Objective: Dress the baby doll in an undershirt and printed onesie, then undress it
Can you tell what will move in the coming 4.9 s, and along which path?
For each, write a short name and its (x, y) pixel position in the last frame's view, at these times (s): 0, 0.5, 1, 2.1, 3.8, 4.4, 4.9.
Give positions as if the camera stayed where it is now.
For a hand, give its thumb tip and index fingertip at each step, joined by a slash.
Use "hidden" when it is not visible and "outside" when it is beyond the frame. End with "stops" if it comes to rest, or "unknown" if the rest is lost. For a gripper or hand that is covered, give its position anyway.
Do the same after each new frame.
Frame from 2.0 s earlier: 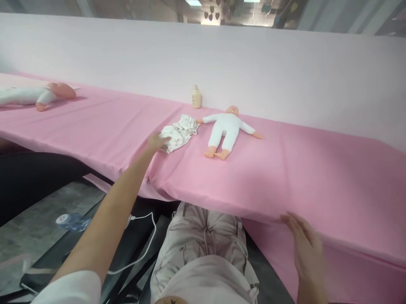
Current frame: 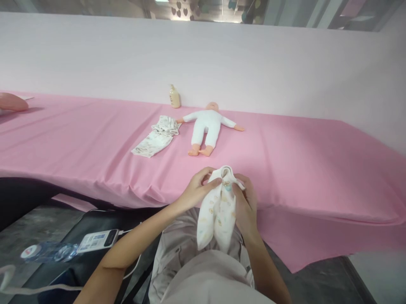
white printed baby shirt: (219, 207) (224, 208) (223, 203) (219, 199) (253, 169) (246, 143) (248, 144)
left hand: (223, 180)/(221, 175) (212, 180)/(220, 179) (210, 184)/(213, 184) (190, 175)/(201, 171) (222, 137)/(222, 141) (221, 123)/(220, 122) (209, 115)/(199, 116)
right hand: (234, 184)/(230, 178) (240, 184)/(230, 179) (251, 189)/(231, 184) (240, 183)/(249, 194) (284, 144)/(282, 146) (270, 132)/(271, 134) (217, 120)/(216, 123)

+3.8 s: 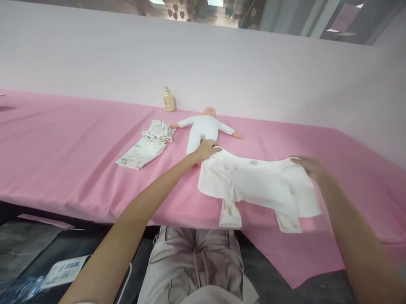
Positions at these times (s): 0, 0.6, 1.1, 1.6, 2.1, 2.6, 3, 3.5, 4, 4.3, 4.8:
baby doll with white cloth body: (204, 131) (204, 131) (205, 127) (206, 104) (247, 140) (245, 145) (247, 147) (249, 143) (245, 145) stops
white printed baby shirt: (257, 186) (247, 153) (249, 154) (249, 154) (249, 154) (249, 154) (226, 156) (228, 157) (223, 151) (219, 148) (222, 153)
left hand: (222, 148)/(221, 151) (219, 130)/(218, 128) (206, 121)/(195, 121) (203, 101)/(193, 95) (247, 147)/(232, 129) (230, 139)/(229, 137) (214, 142)/(216, 134) (225, 140)/(218, 136) (214, 127)/(216, 118) (219, 126)/(226, 115) (218, 134)/(216, 132)
right hand: (289, 156)/(286, 158) (270, 140)/(271, 142) (215, 126)/(214, 129) (213, 100)/(213, 101) (256, 136)/(253, 136) (256, 139)/(257, 139) (221, 140)/(218, 132) (227, 131)/(226, 125) (221, 132)/(222, 132) (223, 136)/(220, 133) (242, 138)/(248, 135)

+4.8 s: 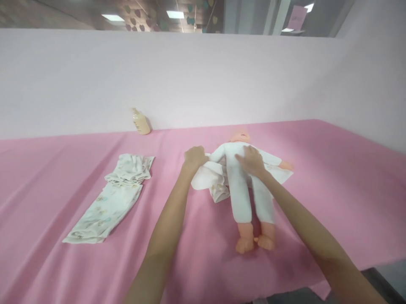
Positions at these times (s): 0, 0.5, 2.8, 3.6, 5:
baby doll with white cloth body: (244, 169) hidden (227, 182) (217, 181) (218, 182)
white printed baby shirt: (216, 177) (214, 176) (207, 166) (239, 166) (240, 167)
left hand: (206, 158)/(203, 155) (205, 153)/(210, 150) (239, 159)/(233, 158) (235, 156)/(237, 147) (241, 153)/(252, 147)

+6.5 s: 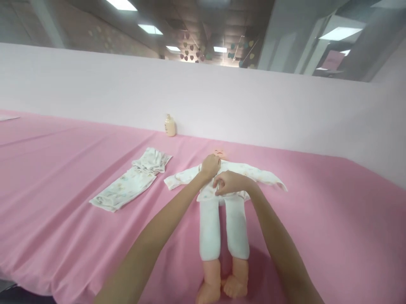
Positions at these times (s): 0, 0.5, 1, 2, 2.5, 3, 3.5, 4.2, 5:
white printed baby shirt: (223, 179) (227, 180) (226, 181) (225, 187) (221, 185) (222, 187) (226, 192) (226, 212) (226, 212)
white printed baby pants: (124, 188) (124, 188) (124, 188) (124, 188) (124, 188) (124, 188) (124, 188) (130, 186) (193, 236)
left hand: (219, 160)/(219, 161) (220, 165)/(221, 163) (221, 165)/(221, 163) (225, 202)/(219, 180) (164, 187)/(162, 180) (149, 196)/(148, 189) (220, 192)/(218, 187) (114, 203)/(118, 200) (187, 213)/(201, 203)
right hand: (218, 195)/(214, 189) (253, 175)/(255, 177) (251, 176)/(248, 177) unknown

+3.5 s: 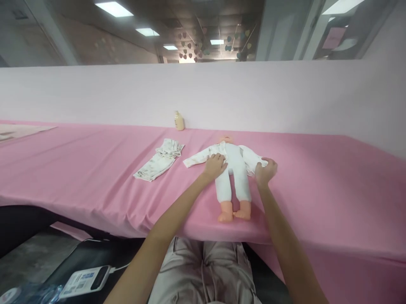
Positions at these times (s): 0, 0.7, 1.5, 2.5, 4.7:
white printed baby pants: (154, 166) (157, 166) (209, 181) (238, 153) (236, 193)
left hand: (226, 163)/(224, 160) (149, 176)/(151, 175) (205, 162)/(213, 160) (214, 116)/(210, 119) (226, 166)/(227, 164)
right hand: (261, 164)/(262, 160) (242, 166)/(241, 163) (212, 162)/(212, 156) (270, 100)/(270, 124) (229, 173)/(231, 166)

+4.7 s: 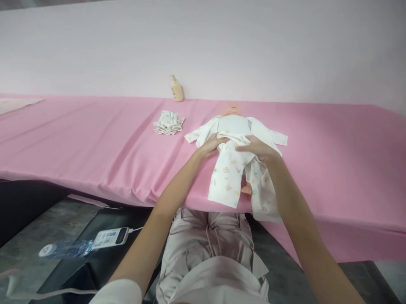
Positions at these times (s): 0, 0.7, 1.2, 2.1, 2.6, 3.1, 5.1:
white printed baby pants: (241, 169) (245, 167) (245, 162) (244, 158) (244, 158) (255, 154) (236, 156)
left hand: (232, 140)/(232, 138) (234, 139)/(236, 137) (233, 138)/(237, 137) (232, 137)/(234, 137) (231, 139)/(232, 136) (221, 145)/(225, 134) unknown
right hand: (235, 148)/(237, 140) (236, 143)/(238, 138) (237, 152)/(236, 141) (232, 141)/(232, 136) (236, 142)/(237, 136) (259, 124)/(254, 133) (243, 127)/(237, 126)

